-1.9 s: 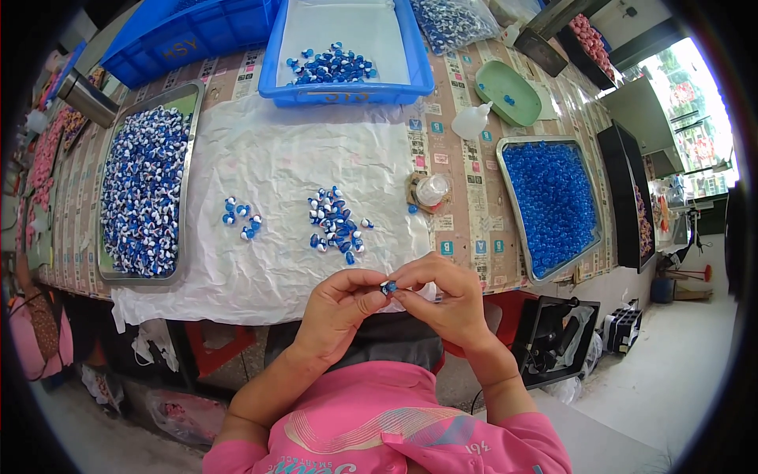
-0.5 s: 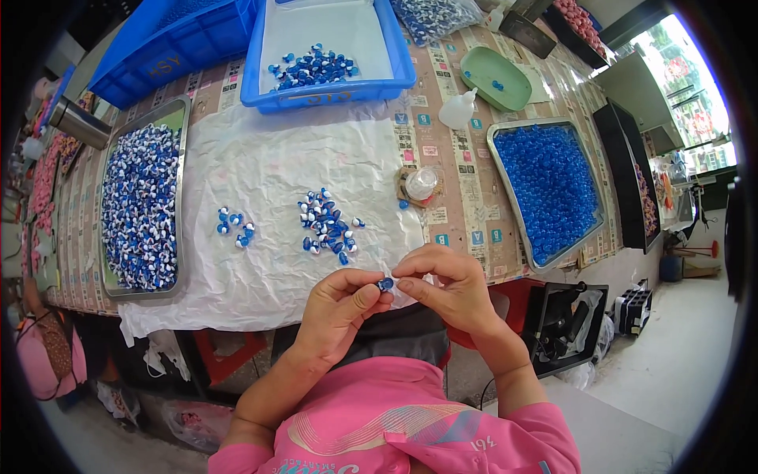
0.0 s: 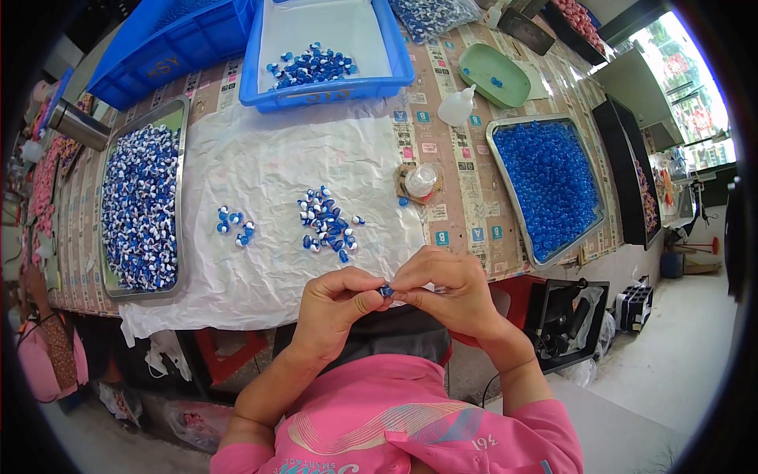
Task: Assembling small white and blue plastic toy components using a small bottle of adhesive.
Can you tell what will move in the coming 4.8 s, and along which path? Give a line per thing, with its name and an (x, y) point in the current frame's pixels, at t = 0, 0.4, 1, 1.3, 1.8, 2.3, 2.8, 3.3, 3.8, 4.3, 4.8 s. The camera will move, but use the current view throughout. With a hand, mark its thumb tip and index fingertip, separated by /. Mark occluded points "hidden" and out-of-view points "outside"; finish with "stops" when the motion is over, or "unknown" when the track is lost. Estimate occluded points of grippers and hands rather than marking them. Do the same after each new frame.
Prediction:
blue and white toy piece: (386, 292) (384, 293) (267, 227) stops
blue and white toy piece: (309, 242) (309, 242) (309, 242) (316, 240) (354, 291) (378, 302) (376, 300) (373, 294) (367, 293) (368, 288) (365, 286)
translucent blue plastic cap: hidden hidden hidden hidden hidden hidden (523, 173) (463, 230) (438, 244) (443, 217) (423, 172)
left hand: (378, 299)/(381, 284) (375, 301)/(375, 287) (272, 255)/(276, 239) (302, 252)/(306, 237) (365, 287)/(366, 280) (390, 296)/(391, 290) (383, 296)/(387, 289) (371, 292)/(380, 286) (361, 290)/(368, 286) (353, 289)/(365, 277) (350, 294)/(358, 275)
right hand: (401, 298)/(398, 286) (397, 299)/(395, 289) (555, 192)/(559, 176) (550, 189)/(550, 179) (555, 186)/(555, 176) (528, 173)/(526, 161) (530, 185)/(526, 172) (468, 240)/(465, 222) (440, 256)/(438, 238) (449, 227)/(449, 213) (435, 180)/(430, 165)

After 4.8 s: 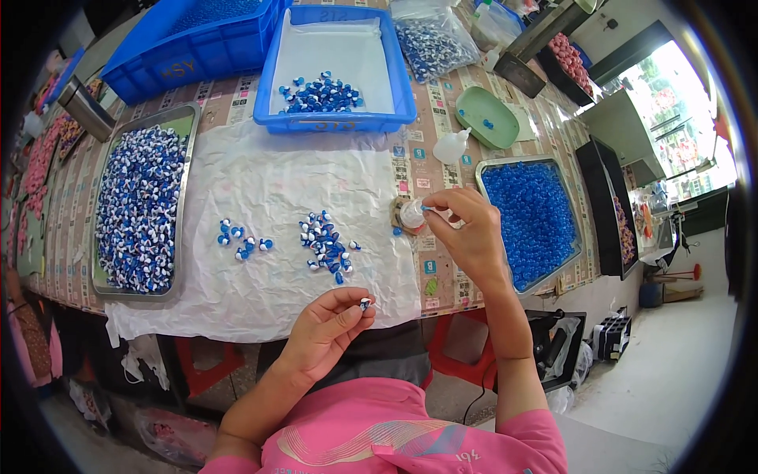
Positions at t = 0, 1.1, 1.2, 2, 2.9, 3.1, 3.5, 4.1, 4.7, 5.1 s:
blue and white toy piece: (365, 305) (368, 304) (369, 303) (377, 310) (279, 271) (267, 264) (255, 265) stops
blue and white toy piece: hidden hidden hidden hidden hidden hidden (339, 263) (369, 309) (383, 329) (375, 329)
translucent blue plastic cap: (424, 207) (372, 303) (372, 303) hidden hidden hidden hidden hidden hidden hidden
left hand: (355, 310)/(361, 294) (355, 310)/(364, 293) (357, 311)/(365, 293) (379, 313)/(383, 303) (290, 279)/(289, 264) (271, 269)/(271, 256) (331, 277)/(333, 263) (372, 314)/(369, 305) (385, 334)/(384, 325) (376, 334)/(374, 325)
right hand: (433, 214)/(431, 201) (383, 307)/(380, 296) (383, 308)/(379, 297) (401, 314)/(399, 306) (516, 249)/(520, 231) (533, 241)/(537, 226) (536, 242)/(537, 232) (526, 225)/(525, 216) (519, 228)/(518, 220) (523, 229)/(524, 219)

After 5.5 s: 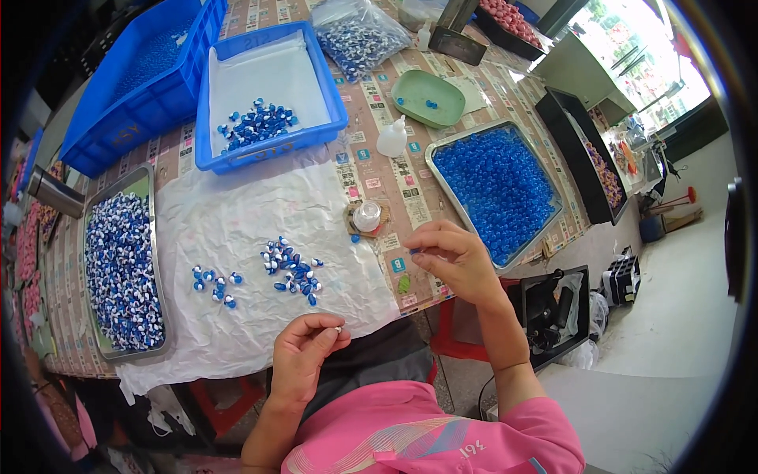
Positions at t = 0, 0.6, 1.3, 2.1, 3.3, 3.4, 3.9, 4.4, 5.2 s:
blue and white toy piece: (339, 331) (330, 328) (326, 322) (313, 321) (307, 320) (300, 323) (306, 323) (311, 322) (318, 327)
translucent blue plastic cap: (413, 251) (383, 272) (378, 275) (365, 219) (313, 319) (311, 322) hidden hidden hidden
left hand: (333, 331)/(333, 322) (324, 332)/(324, 321) (318, 325)/(321, 314) (309, 329)/(310, 311) (303, 329)/(307, 309) unknown
right hand: (419, 260)/(411, 242) (388, 281)/(383, 266) (384, 286)/(378, 271) (374, 226)/(368, 212) (329, 321)/(317, 315) (327, 323)/(316, 316) (324, 323)/(315, 316) (328, 324)/(320, 313) (335, 329)/(328, 322)

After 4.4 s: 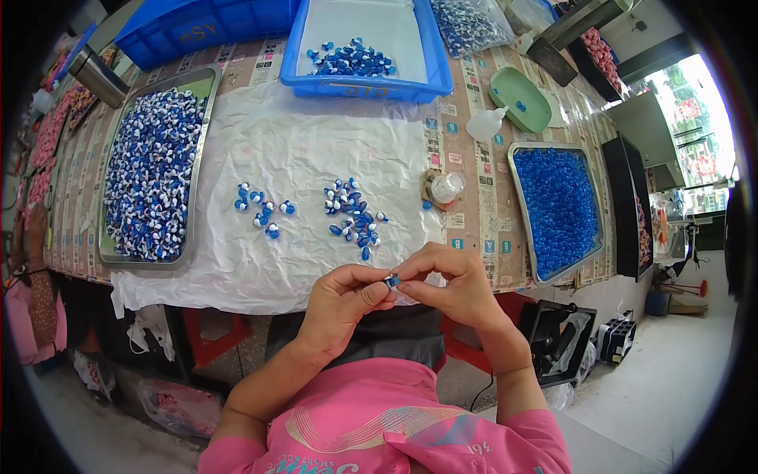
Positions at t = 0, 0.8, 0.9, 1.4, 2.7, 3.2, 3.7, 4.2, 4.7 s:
blue and white toy piece: (392, 281) (394, 288) (395, 286) (395, 289) (268, 227) (255, 214) stops
blue and white toy piece: (335, 230) (335, 230) (335, 230) (335, 230) (335, 230) (335, 230) (336, 234) (372, 278) (376, 280)
translucent blue plastic cap: hidden hidden hidden hidden hidden (543, 210) (476, 255) (445, 261) (448, 264)
left hand: (380, 288)/(385, 272) (388, 295)/(391, 279) (388, 295)/(391, 277) (386, 291)/(396, 277) (285, 236)/(288, 219) (332, 257)/(339, 242) (346, 242)/(353, 228) (385, 279)/(388, 267) (392, 285)/(394, 268)
right hand: (405, 288)/(402, 274) (410, 295)/(406, 286) (411, 294)/(407, 281) (416, 293)/(412, 278) (560, 219)/(560, 209) (547, 218)/(547, 205) (477, 264)/(479, 249) (446, 273)/(445, 255) (447, 276)/(448, 260)

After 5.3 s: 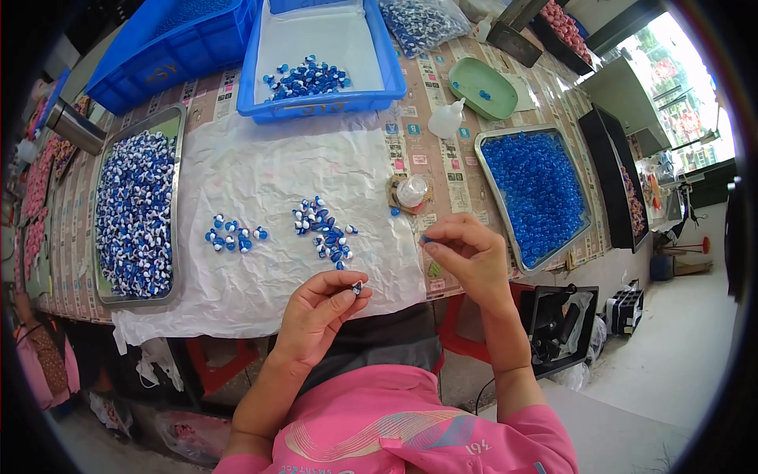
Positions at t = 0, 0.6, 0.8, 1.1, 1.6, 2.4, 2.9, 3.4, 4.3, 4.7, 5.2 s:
blue and white toy piece: (356, 288) (359, 286) (359, 286) (359, 285) (364, 286) (367, 291) (366, 293) (309, 275) (252, 255) stops
blue and white toy piece: hidden hidden hidden hidden hidden hidden hidden hidden (329, 250) (346, 280) (365, 288)
translucent blue plastic cap: (425, 239) (415, 186) (413, 186) (402, 216) (362, 287) hidden hidden hidden hidden hidden hidden
translucent blue plastic cap: hidden hidden hidden hidden hidden hidden hidden hidden (484, 230) (442, 259) (418, 266)
left hand: (349, 293)/(353, 276) (344, 295)/(351, 277) (343, 296)/(350, 278) (343, 296)/(349, 276) (346, 297)/(351, 276) (355, 301)/(356, 286) (360, 309)/(356, 288) (296, 291)/(292, 271) (327, 260)/(328, 250) (339, 280)/(339, 274) (365, 296)/(361, 283)
right hand: (431, 250)/(428, 235) (425, 191)/(420, 178) (422, 191)/(418, 178) (414, 223)/(409, 213) (376, 292)/(368, 281) (376, 299)/(372, 292) (379, 304)/(374, 294) (529, 196)/(532, 183) (486, 236)/(487, 221) (444, 269)/(440, 250) (422, 276)/(417, 262)

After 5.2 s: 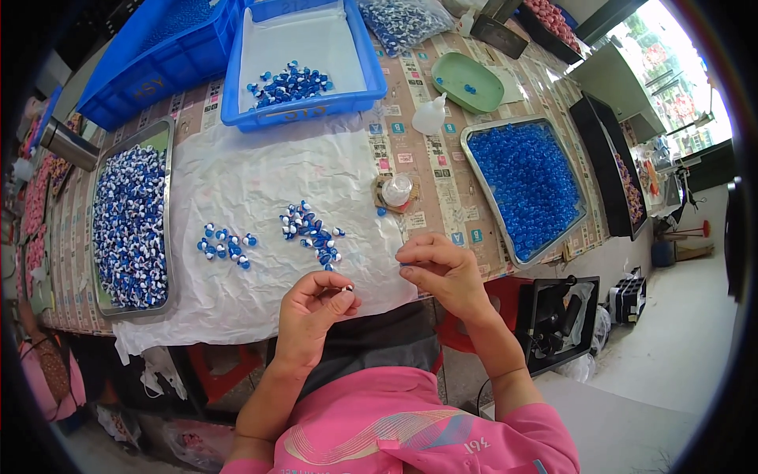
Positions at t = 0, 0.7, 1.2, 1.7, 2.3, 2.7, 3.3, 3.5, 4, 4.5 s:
blue and white toy piece: (348, 289) (343, 289) (338, 290) (336, 289) (338, 289) (338, 290) (341, 295) (340, 296) (316, 285) (253, 267)
translucent blue plastic cap: (402, 264) (402, 252) (400, 186) (392, 188) (343, 286) hidden hidden hidden hidden hidden
left hand: (349, 297)/(344, 284) (338, 298)/(339, 278) (333, 301)/(334, 279) (329, 300)/(332, 279) (331, 298)/(335, 277) (331, 297)/(335, 279) (335, 302)/(333, 288) (334, 303)/(333, 290) (315, 297)/(308, 277) (249, 275)/(249, 264)
right hand: (406, 274)/(400, 260) (409, 261)/(404, 245) (408, 195)/(404, 180) (404, 195)/(397, 183) (355, 293)/(348, 280) (353, 292)/(347, 281) (355, 298)/(349, 289) (355, 299)/(349, 291) (410, 248)/(404, 237) (517, 192)/(517, 179)

